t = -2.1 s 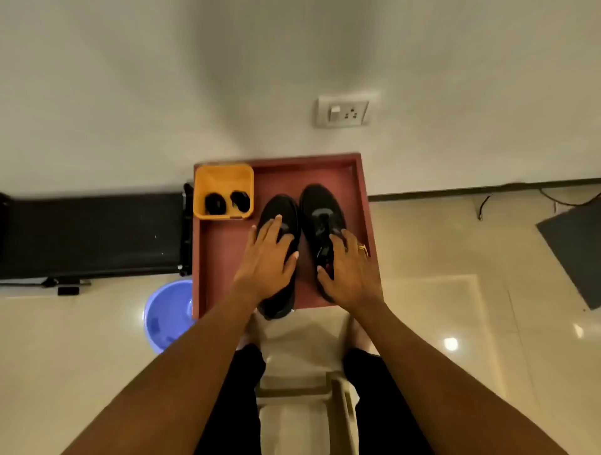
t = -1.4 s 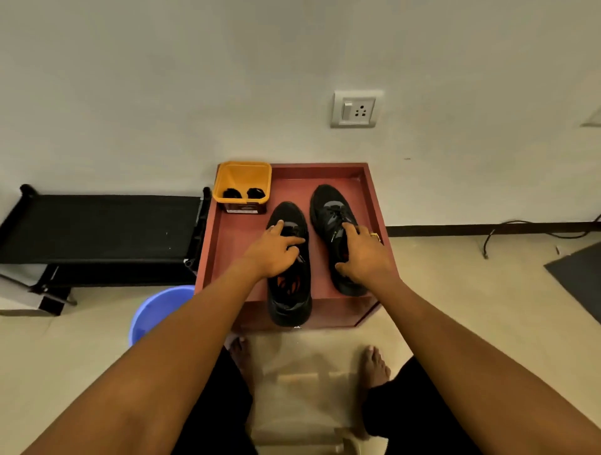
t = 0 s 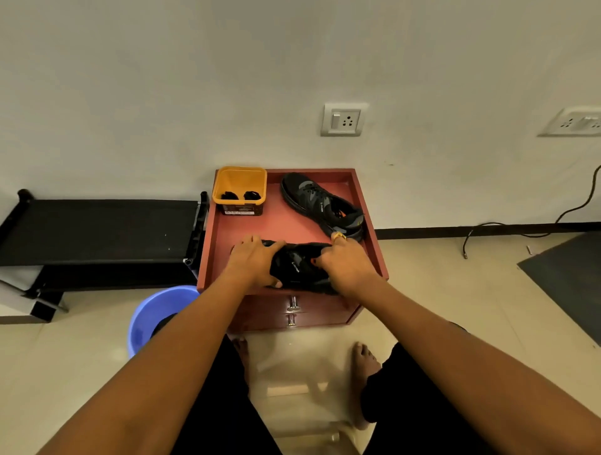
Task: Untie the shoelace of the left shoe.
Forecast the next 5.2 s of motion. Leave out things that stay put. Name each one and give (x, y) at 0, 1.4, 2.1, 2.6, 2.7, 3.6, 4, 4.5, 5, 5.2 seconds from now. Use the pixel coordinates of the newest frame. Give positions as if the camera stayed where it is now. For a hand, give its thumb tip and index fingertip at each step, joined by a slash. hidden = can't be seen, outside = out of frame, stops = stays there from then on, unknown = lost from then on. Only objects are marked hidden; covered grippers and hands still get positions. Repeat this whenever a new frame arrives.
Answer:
black sneaker with grey trim: (296, 266) (281, 256) stops
black shoelace: (285, 260) (283, 242) (286, 243) (283, 243) (281, 243) (278, 244) stops
left hand: (282, 285)/(282, 238) (279, 228)/(276, 233) (284, 233)/(279, 238) (279, 237)/(276, 235) (275, 238)/(273, 236) (269, 234)/(267, 232) (271, 237)/(268, 235) (270, 240)/(269, 238) (277, 237)/(274, 234) (268, 240)/(265, 239)
right hand: (330, 268)/(323, 263) (302, 237)/(294, 226) stops

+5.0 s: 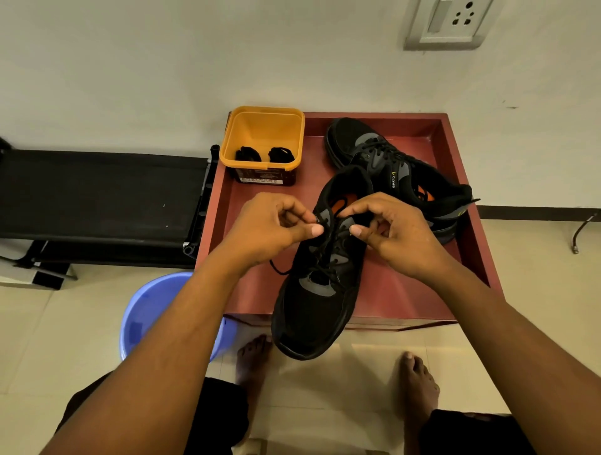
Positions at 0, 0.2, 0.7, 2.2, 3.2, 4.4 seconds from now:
black sneaker with grey trim: (322, 265) (322, 265) (321, 264) (326, 271) (342, 261) (342, 261)
black shoelace: (321, 243) (315, 246) (320, 243) (332, 245) (344, 244) (348, 242)
left hand: (318, 232)/(312, 227) (301, 235)/(297, 233) (315, 234)/(312, 231) (324, 234)/(325, 213) (324, 228)/(328, 210) (323, 228)/(329, 208)
right hand: (352, 231)/(344, 216) (352, 231)/(344, 216) (352, 230)/(344, 215) (352, 218)/(360, 228) (353, 226)/(359, 225) (364, 219)/(362, 213)

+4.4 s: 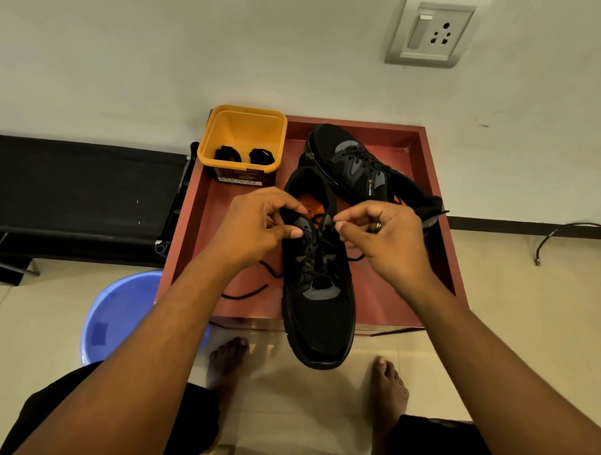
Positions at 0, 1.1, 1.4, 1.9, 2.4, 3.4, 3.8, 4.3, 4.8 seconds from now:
black shoelace: (323, 248) (325, 246) (324, 247) (324, 258) (319, 257) (309, 257) (309, 259) stops
left hand: (299, 233)/(306, 212) (298, 233)/(304, 212) (299, 233)/(304, 211) (284, 212)/(287, 202) (313, 238)/(304, 244) (305, 243)/(293, 244) (305, 249)/(294, 245) (293, 256)/(286, 253) (299, 256)/(294, 250)
right hand: (340, 225)/(338, 219) (363, 214)/(361, 210) (365, 214)/(363, 211) (364, 253)/(360, 253) (330, 232)/(322, 220) (328, 235)/(324, 220) (327, 236)/(323, 221) stops

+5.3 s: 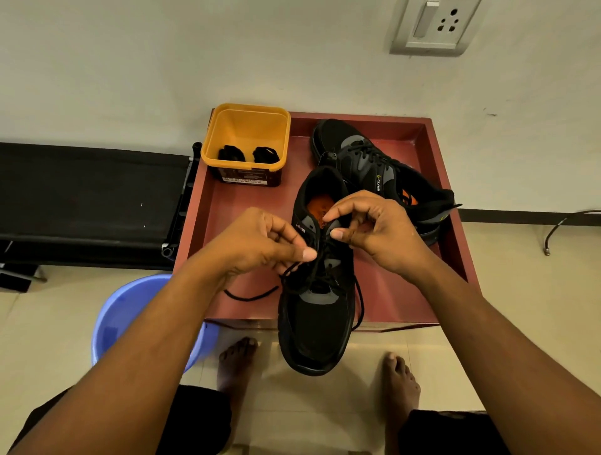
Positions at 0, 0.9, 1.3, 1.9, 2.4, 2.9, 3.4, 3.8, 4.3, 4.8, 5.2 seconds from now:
black sneaker with grey trim: (318, 270) (318, 271) (318, 271) (317, 271) (317, 272) (317, 270) (317, 272) (319, 269) (326, 264) stops
black shoelace: (316, 263) (313, 261) (312, 261) (311, 261) (305, 267) (310, 265) (302, 274) (315, 264) (328, 253) (331, 253) (335, 249)
left hand: (311, 259)/(301, 254) (313, 253)/(300, 252) (313, 247)/(301, 246) (311, 248)/(301, 248) (298, 260)/(291, 264) (310, 250)/(298, 254) (280, 285)/(277, 284) (311, 233)/(313, 192) (320, 228)/(319, 219) stops
right hand: (333, 236)/(330, 220) (332, 236)/(328, 221) (331, 236)/(327, 221) (330, 236)/(327, 220) (331, 237)/(328, 222) (332, 236)/(328, 221) (338, 237)/(332, 227) (347, 218)/(351, 224) (334, 234)/(340, 249) (338, 237)/(341, 249) (364, 228)/(364, 238)

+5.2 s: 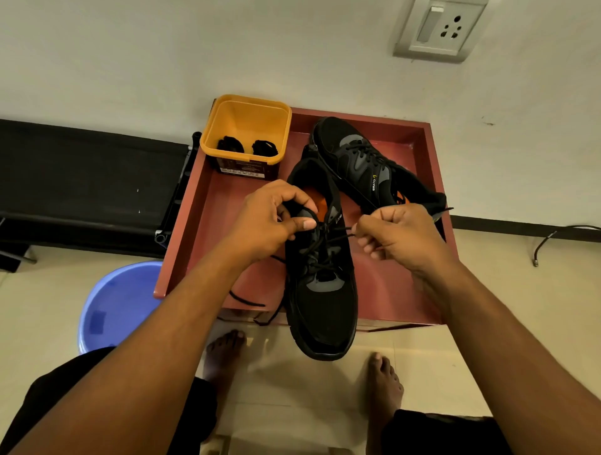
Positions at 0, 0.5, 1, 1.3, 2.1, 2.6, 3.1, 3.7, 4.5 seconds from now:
left hand: (311, 225)/(312, 211) (312, 224)/(312, 211) (311, 224)/(310, 212) (311, 225)/(310, 211) (311, 225)/(310, 211) (310, 224)/(309, 212) (311, 225)/(311, 213) (312, 225)/(311, 212) (308, 242)/(303, 242)
right hand: (356, 225)/(356, 235) (338, 236)/(339, 228) (363, 217)/(361, 214) (363, 217)/(360, 214) (339, 232)/(338, 228) (364, 217)/(360, 212) (345, 231)/(342, 228) (340, 232)/(340, 224) (333, 228)/(321, 208)

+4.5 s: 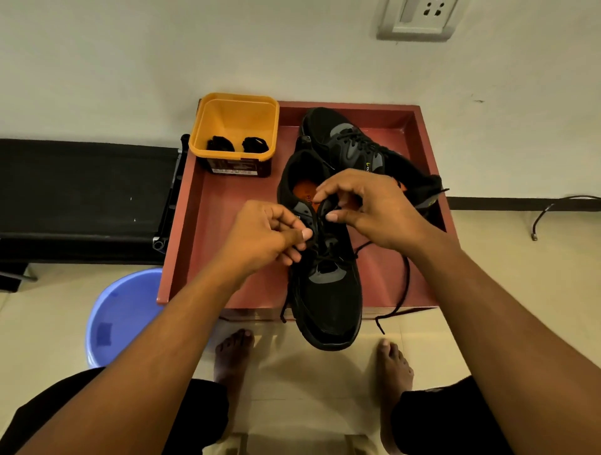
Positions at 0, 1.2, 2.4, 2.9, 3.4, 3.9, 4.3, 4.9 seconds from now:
black sneaker with grey trim: (321, 250) (309, 249) stops
black shoelace: (323, 244) (309, 249) (307, 247) (302, 246) stops
left hand: (307, 236)/(301, 236) (298, 252)/(290, 257) (295, 242)/(292, 235) (289, 245)/(282, 244) (292, 240)/(287, 235) (289, 235)/(283, 230) (298, 240)/(287, 237) (292, 240)/(286, 232)

